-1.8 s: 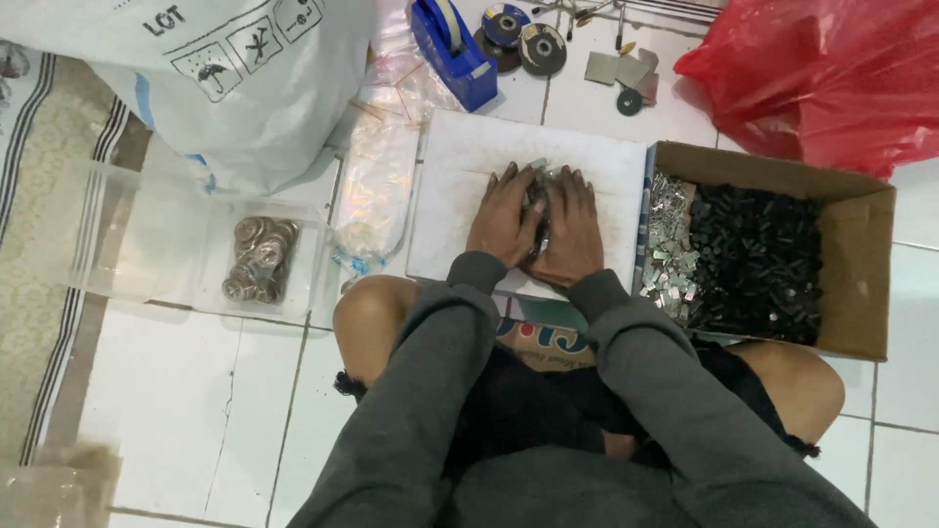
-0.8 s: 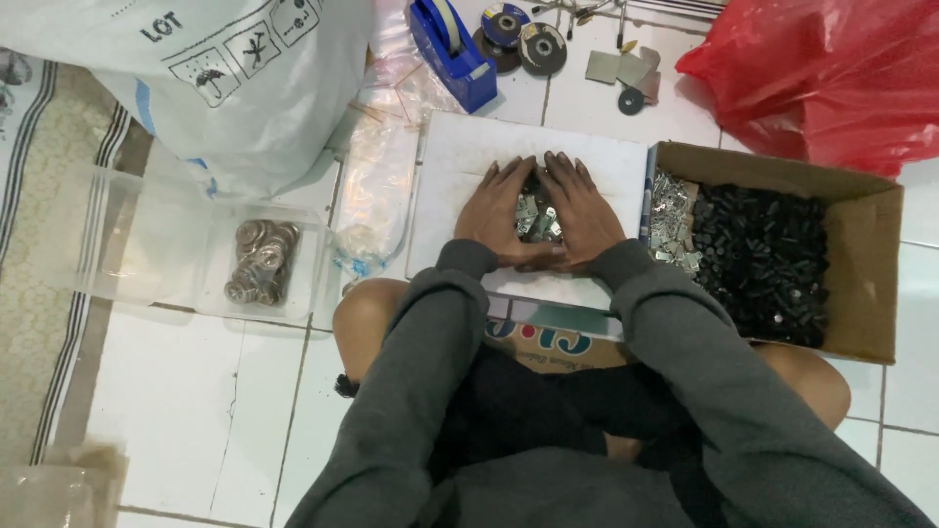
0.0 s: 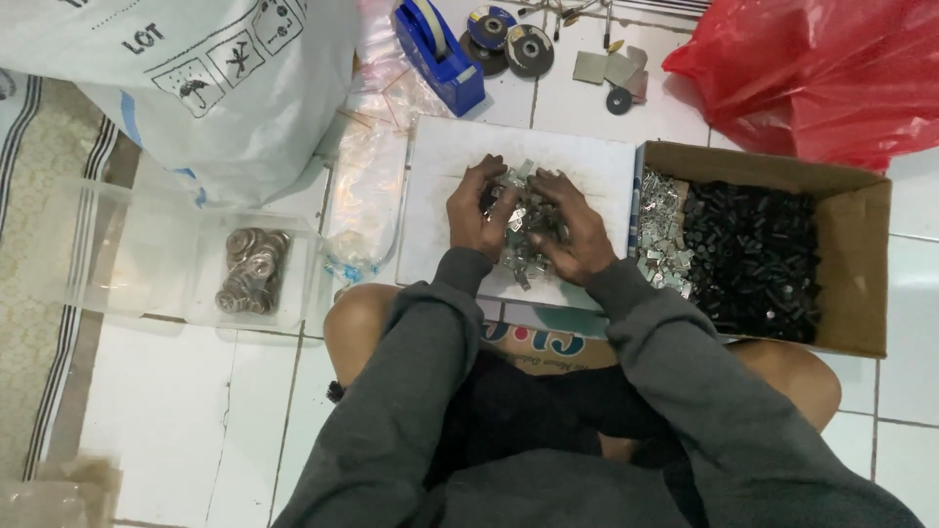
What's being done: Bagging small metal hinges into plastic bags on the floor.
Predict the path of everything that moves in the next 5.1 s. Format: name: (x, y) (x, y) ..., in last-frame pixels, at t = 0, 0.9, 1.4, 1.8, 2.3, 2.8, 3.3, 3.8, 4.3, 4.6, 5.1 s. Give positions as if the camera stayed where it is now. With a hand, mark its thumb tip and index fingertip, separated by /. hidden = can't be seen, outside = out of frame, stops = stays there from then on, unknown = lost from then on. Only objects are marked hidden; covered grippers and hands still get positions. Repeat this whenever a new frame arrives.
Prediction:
pile of small metal hinges: (527, 220) (508, 219) (508, 219) (508, 219) (508, 219) (508, 219) (508, 219) (536, 224) (534, 242) (539, 229) (528, 232)
left hand: (514, 185)/(506, 164) (664, 300)/(663, 295) (659, 295)/(655, 295) (655, 292)/(648, 295) (652, 289)/(646, 297) (689, 258)/(674, 262) (606, 231)/(606, 233) (513, 264)/(518, 180) (527, 294)/(517, 180) (529, 237)/(535, 194) (508, 229)/(508, 178)
right hand: (527, 232)/(530, 184) (658, 291)/(651, 283) (654, 293)/(651, 292) (662, 294)/(659, 309) (672, 291)/(672, 299) (699, 283)/(691, 275) (624, 243)/(622, 230) (574, 241)/(569, 205) (524, 291)/(533, 193) (544, 240)/(535, 204) (528, 233)/(527, 208)

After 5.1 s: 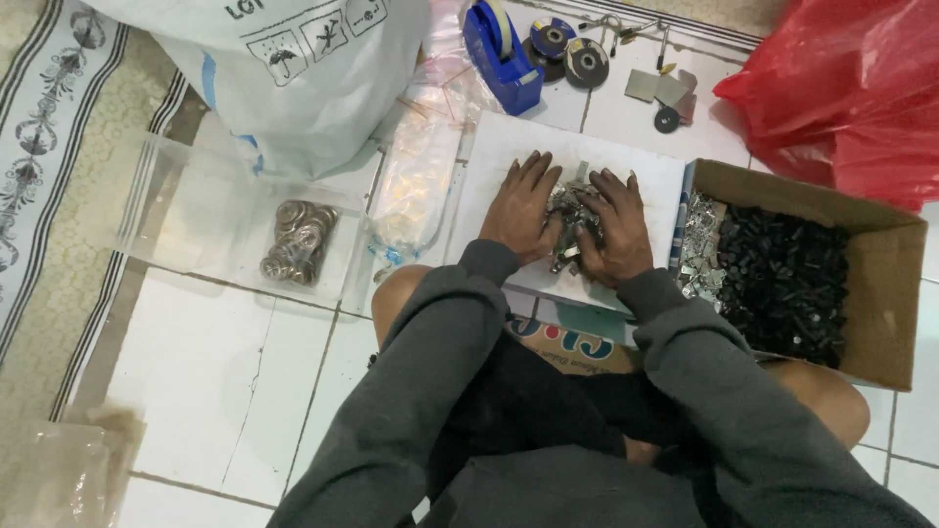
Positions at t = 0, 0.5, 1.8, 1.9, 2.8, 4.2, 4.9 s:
pile of small metal hinges: (574, 220) (552, 223) stops
small clear plastic bag: hidden (392, 161) (410, 161) (410, 159) (478, 141) (459, 141) (511, 187)
left hand: (554, 215)/(561, 165) (388, 222)/(386, 220) (402, 246)/(398, 239) (402, 248)/(394, 232) (386, 226)/(385, 222) (472, 163)/(461, 165) (528, 213)/(500, 207)
right hand: (575, 220)/(578, 195) (422, 212)/(410, 207) (401, 214)/(409, 220) (402, 218)/(407, 220) (489, 132)/(479, 133) (522, 169)/(517, 176) (525, 209)/(516, 194)

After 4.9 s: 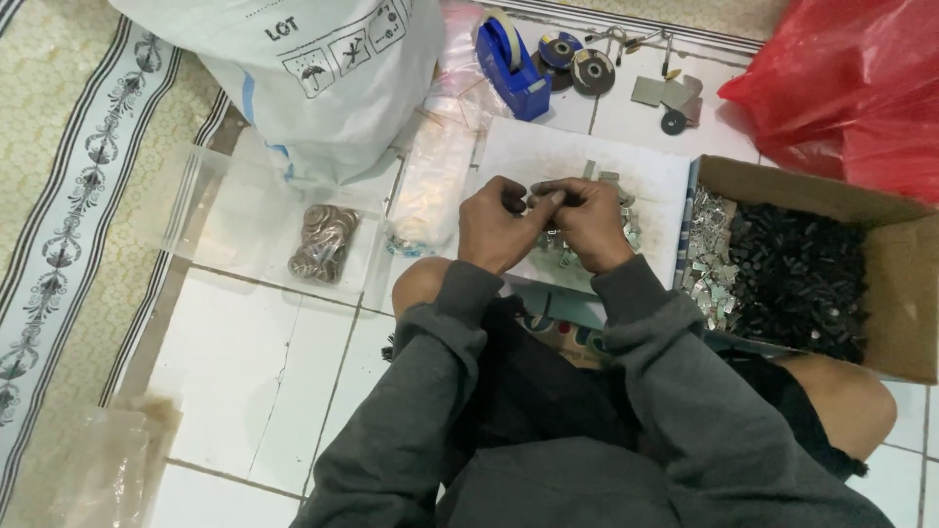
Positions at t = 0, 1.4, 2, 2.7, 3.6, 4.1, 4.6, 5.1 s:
left hand: (548, 201)/(521, 197) (584, 203)/(576, 188) (579, 214)/(594, 186) (586, 223)/(598, 193) (587, 223)/(596, 192) (589, 226)/(598, 187) (597, 228)/(598, 188) (596, 229)/(598, 186)
right hand: (545, 201)/(536, 187) (587, 212)/(594, 189) (630, 170)/(629, 183) (667, 151)/(670, 186) (607, 211)/(629, 207) (604, 166)/(627, 193) (669, 161)/(632, 189) (642, 184)/(613, 201)

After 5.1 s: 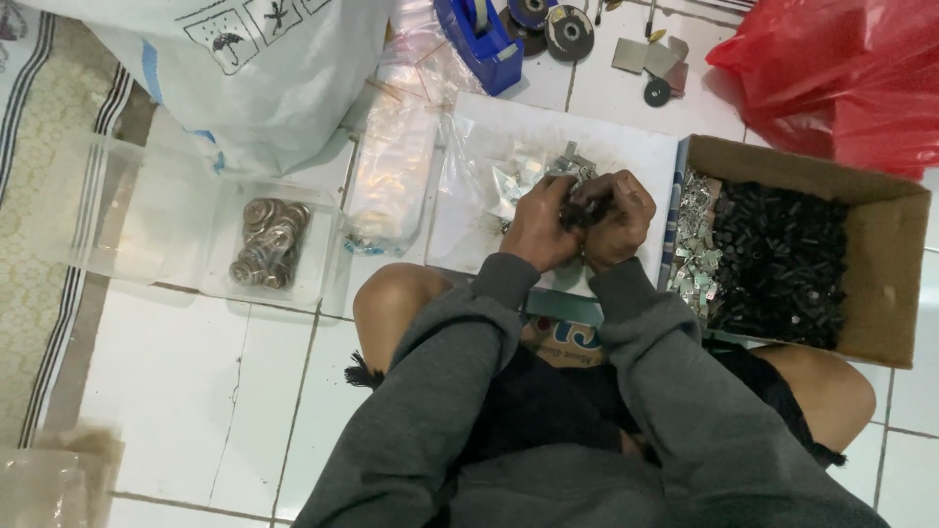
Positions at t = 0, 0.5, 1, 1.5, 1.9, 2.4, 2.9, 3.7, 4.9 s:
left hand: (576, 227)/(578, 179) (570, 215)/(569, 168) (562, 215)/(566, 170) (563, 212)/(562, 168) (550, 203)/(544, 161) (561, 216)/(567, 163) (565, 221)/(569, 169) (577, 222)/(579, 170) (579, 223)/(572, 169)
right hand: (626, 179)/(595, 198) (586, 215)/(585, 189) (598, 200)/(599, 177) (583, 201)/(584, 193) (558, 247)/(598, 166) (583, 198)/(571, 183) (629, 161)/(618, 174) (671, 148)/(662, 167) (626, 187)/(604, 122)

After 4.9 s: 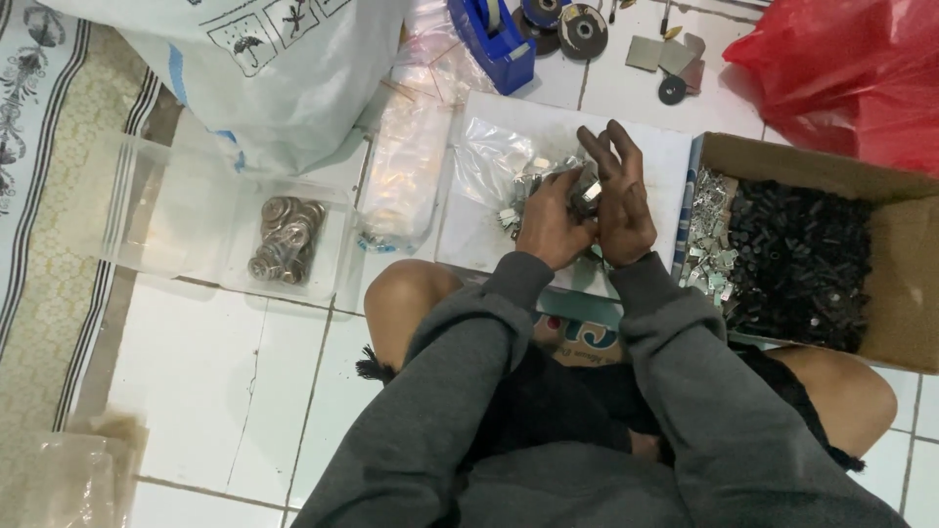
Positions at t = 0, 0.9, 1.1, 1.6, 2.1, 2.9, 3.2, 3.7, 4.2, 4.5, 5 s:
pile of small metal hinges: (593, 242) (593, 242) (593, 242) (593, 242) (593, 242) (584, 218) (588, 217) (604, 225) stops
small clear plastic bag: (508, 173) (515, 175) (516, 175) (515, 174) (550, 156) (509, 171) (499, 176) (505, 178) stops
left hand: (587, 223)/(581, 170) (569, 199)/(562, 190) (570, 192)/(557, 177) (560, 197)/(554, 212) (554, 162)/(534, 149) (564, 179)/(557, 173) (566, 183)/(563, 178) (587, 184)/(577, 174) (588, 191)/(579, 182) (588, 184)/(579, 179) (587, 193)/(578, 187)
right hand: (630, 185)/(609, 122) (602, 190)/(606, 177) (600, 188)/(604, 171) (590, 192)/(598, 188) (592, 157)/(594, 146) (551, 215)/(580, 170) (578, 206)/(581, 189) (618, 164)/(621, 166) (641, 156)/(642, 173) (613, 196)/(624, 210) (598, 174)/(603, 186)

